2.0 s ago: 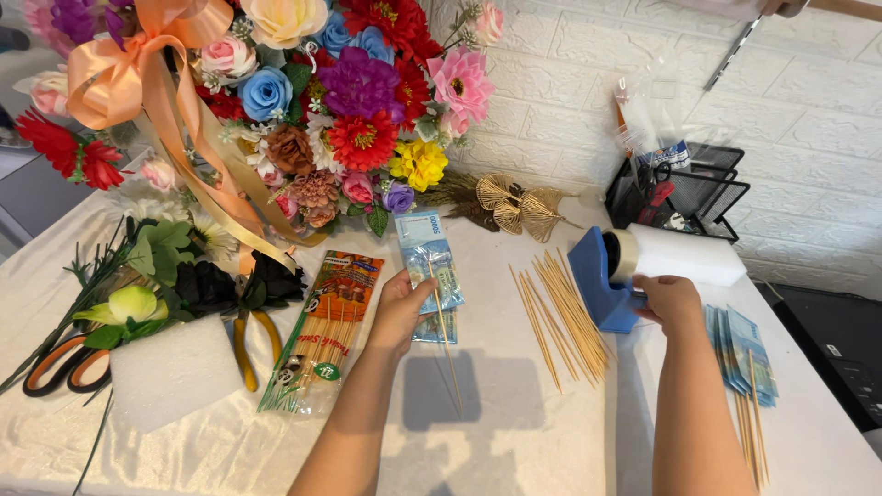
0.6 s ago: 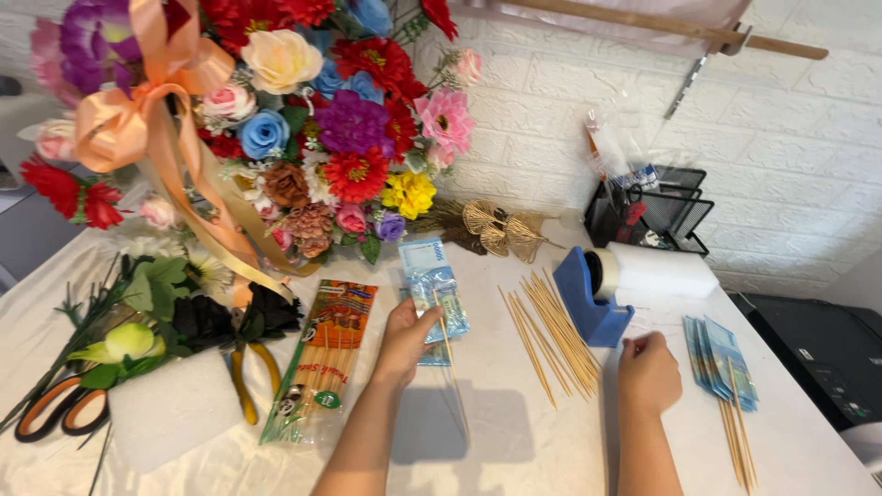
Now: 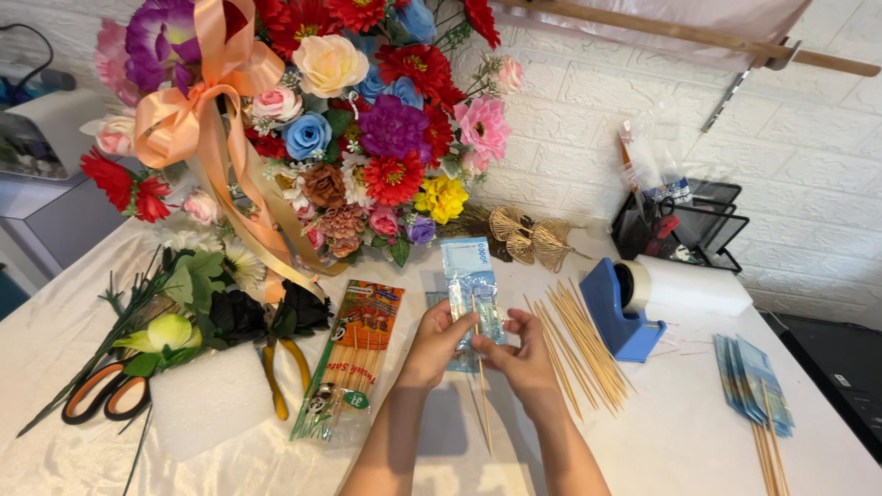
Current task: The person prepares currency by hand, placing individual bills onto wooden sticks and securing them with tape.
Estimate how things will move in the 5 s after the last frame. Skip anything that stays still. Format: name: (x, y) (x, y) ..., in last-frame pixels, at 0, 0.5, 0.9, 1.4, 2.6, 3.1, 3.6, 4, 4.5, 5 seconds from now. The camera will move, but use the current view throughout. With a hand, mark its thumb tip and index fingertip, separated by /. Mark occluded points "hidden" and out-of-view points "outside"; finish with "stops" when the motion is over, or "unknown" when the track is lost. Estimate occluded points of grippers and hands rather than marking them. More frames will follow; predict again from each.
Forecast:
blue banknote in clear sleeve: (471, 289) (475, 289) (461, 284) (454, 273) (452, 277) (450, 277) (451, 300) (448, 298) (455, 298) (461, 308)
wooden skewer: (482, 375) (482, 372) (477, 366) (480, 358) (482, 354) (486, 357) (477, 377) (482, 364) (481, 380) (481, 388)
left hand: (476, 312)/(475, 304) (479, 314)/(474, 316) (462, 312)/(460, 306) (466, 302)/(463, 302) (466, 304)/(465, 301) (461, 307)/(458, 296) (444, 299)/(446, 306) (446, 293)/(450, 296) (454, 302)/(457, 297) (467, 304)/(465, 305)
right hand: (483, 335)/(512, 310) (479, 344)/(504, 318) (498, 322)/(533, 297) (470, 302)/(469, 305) (460, 287)/(482, 303) (457, 292)/(482, 309) (453, 312)/(489, 327) (463, 309)/(490, 310) (461, 315)/(467, 313) (467, 312)/(473, 309)

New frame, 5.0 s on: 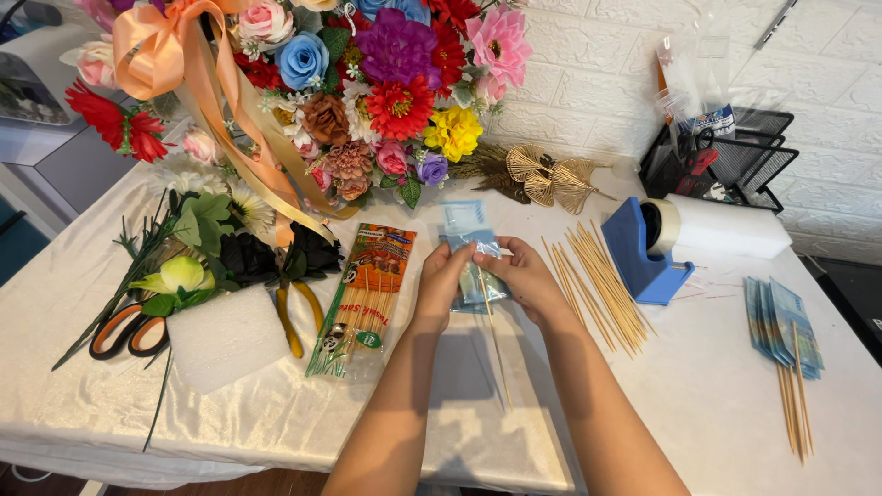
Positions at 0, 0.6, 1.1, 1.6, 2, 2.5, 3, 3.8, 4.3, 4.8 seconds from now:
blue banknote in clear sleeve: (473, 249) (469, 254) (486, 269) (708, 229) (786, 314) (801, 318) stops
wooden skewer: (492, 328) (509, 332) (510, 347) (748, 311) (809, 375) (816, 379) (802, 384) stops
blue banknote in clear sleeve: (470, 306) hidden hidden (481, 275) (485, 274) (485, 265) (466, 240) (464, 235) (466, 236) (478, 230)
wooden skewer: hidden hidden hidden hidden hidden hidden hidden (574, 299) (484, 309) (492, 309)
left hand: (477, 244)/(476, 245) (478, 241)/(476, 250) (492, 258)/(482, 272) (471, 258)/(461, 251) (482, 274)/(456, 260) (474, 282)/(451, 247) (463, 251)/(448, 236) (450, 241)/(458, 233) (471, 243)/(457, 224) (481, 245)/(475, 234)
right hand: (479, 253)/(486, 250) (482, 269)/(486, 279) (499, 318)/(500, 317) (721, 307)/(724, 306) (802, 363)/(802, 368) (809, 355)/(815, 367) (658, 281)/(646, 280) (555, 259)/(559, 260) (479, 299)/(476, 295) (477, 281)/(479, 293)

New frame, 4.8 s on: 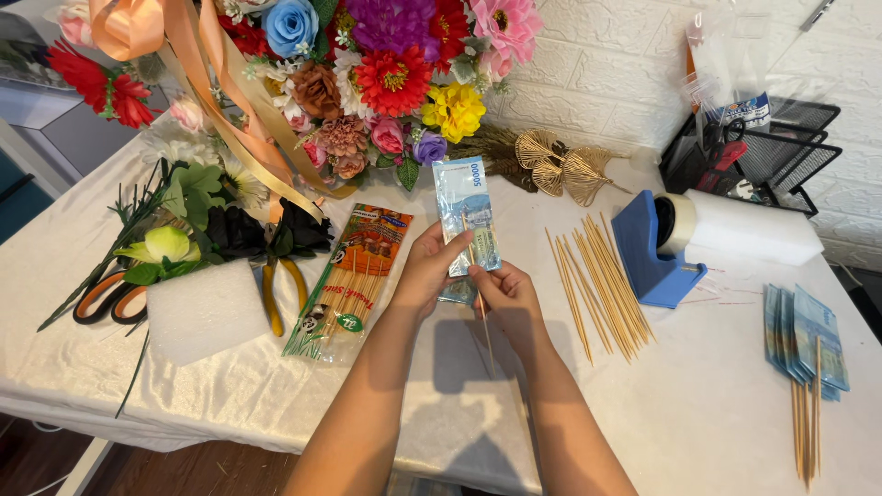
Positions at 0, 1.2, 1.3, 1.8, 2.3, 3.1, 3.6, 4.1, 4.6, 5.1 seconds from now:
right hand: (470, 270)/(471, 282) (468, 272)/(466, 283) (469, 272)/(465, 283) (469, 273)/(464, 282) (639, 248)/(634, 241) (703, 258)/(699, 266) (704, 276)/(702, 281) (708, 283)/(705, 284) (685, 283)/(694, 290) (696, 322)/(711, 314)

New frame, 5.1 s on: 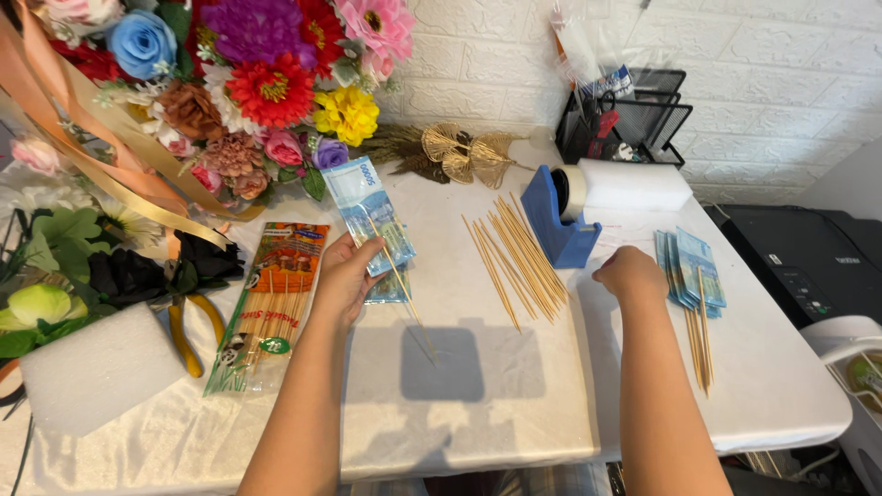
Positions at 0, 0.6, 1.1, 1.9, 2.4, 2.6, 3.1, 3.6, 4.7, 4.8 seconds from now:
blue banknote in clear sleeve: (369, 215) (372, 208) (370, 204) (369, 203) (368, 206) (364, 218) (360, 236) (373, 228) (397, 245) (395, 245)
wooden skewer: (402, 287) (404, 281) (406, 279) (406, 280) (410, 279) (407, 290) (412, 299) (420, 294) (414, 328) (413, 327)
left hand: (379, 241)/(373, 234) (394, 239)/(389, 230) (392, 236)/(389, 228) (391, 238)/(388, 230) (391, 244)/(384, 229) (372, 229)/(382, 237) (361, 238)/(367, 248) (376, 226)/(380, 248) (395, 244)/(383, 271) (395, 244)/(382, 272)
right hand: (598, 278)/(610, 269) (386, 230)/(388, 233) (388, 219)/(389, 228) (373, 215)/(383, 227) (373, 217)/(405, 238) (368, 230)/(409, 246) (368, 256)/(410, 253) (388, 225)/(401, 236) (396, 269)/(405, 281) (397, 269)/(405, 282)

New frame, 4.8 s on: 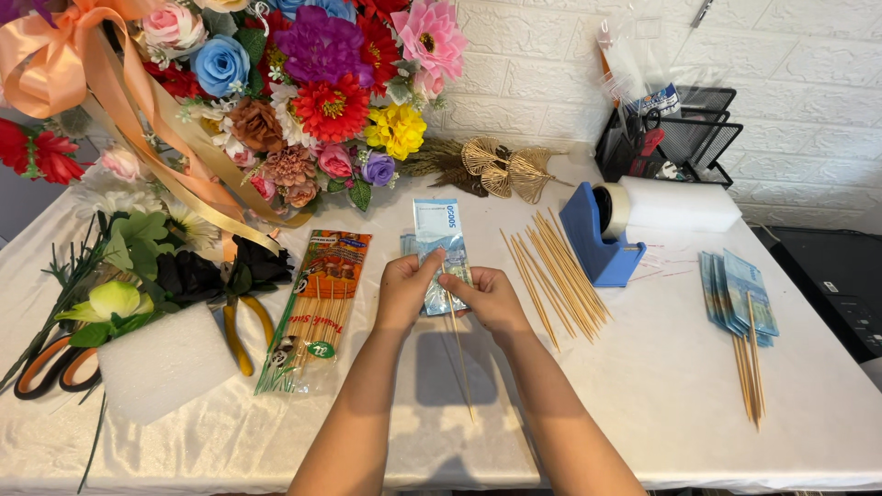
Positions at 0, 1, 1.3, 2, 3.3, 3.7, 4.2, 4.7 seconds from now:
blue banknote in clear sleeve: (441, 255) (452, 263) (452, 266) (453, 267) (768, 268) (763, 299) (775, 306) (775, 306)
wooden skewer: (456, 336) (451, 345) (450, 352) (451, 353) (761, 337) (764, 361) (776, 363) (776, 363)
blue banknote in clear sleeve: (409, 247) (409, 247) (409, 247) (409, 247) (409, 247) (422, 272) stops
left hand: (441, 254)/(429, 281) (443, 268)/(439, 273) (444, 273)/(440, 274) (457, 265)/(452, 271) (418, 263)/(415, 256) (433, 278)/(416, 265) (435, 274)/(417, 262) (430, 276)/(399, 260)
right hand: (441, 278)/(448, 291) (453, 295)/(458, 298) (452, 300)/(458, 303) (455, 306)/(460, 306) (756, 348)/(756, 348) (770, 368)/(767, 374) (765, 353)/(769, 376) (766, 355)/(769, 377)

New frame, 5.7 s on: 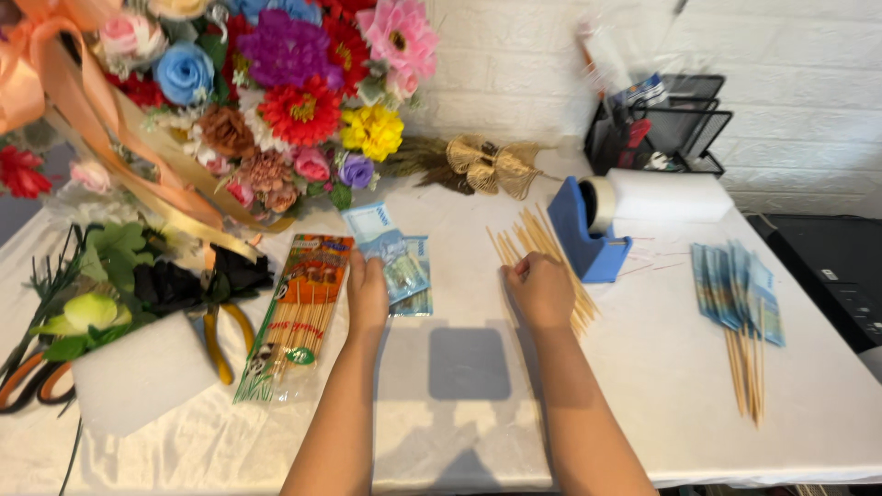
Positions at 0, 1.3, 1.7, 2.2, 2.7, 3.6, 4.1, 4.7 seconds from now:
blue banknote in clear sleeve: (386, 252) (415, 228) (414, 229) (413, 230) (413, 234) stops
wooden skewer: (513, 280) (454, 307) (449, 304) (441, 308) (438, 311) stops
left hand: (381, 255)/(365, 243) (409, 247)/(401, 225) (420, 250)/(401, 219) (418, 252)/(413, 235) (418, 252)/(412, 240) stops
right hand: (510, 270)/(522, 277) (442, 292)/(441, 294) (437, 295)/(437, 297) (435, 301)/(434, 302) (434, 298)/(435, 308) (438, 296)/(433, 302) (439, 294)/(437, 293) (611, 232)/(621, 238)

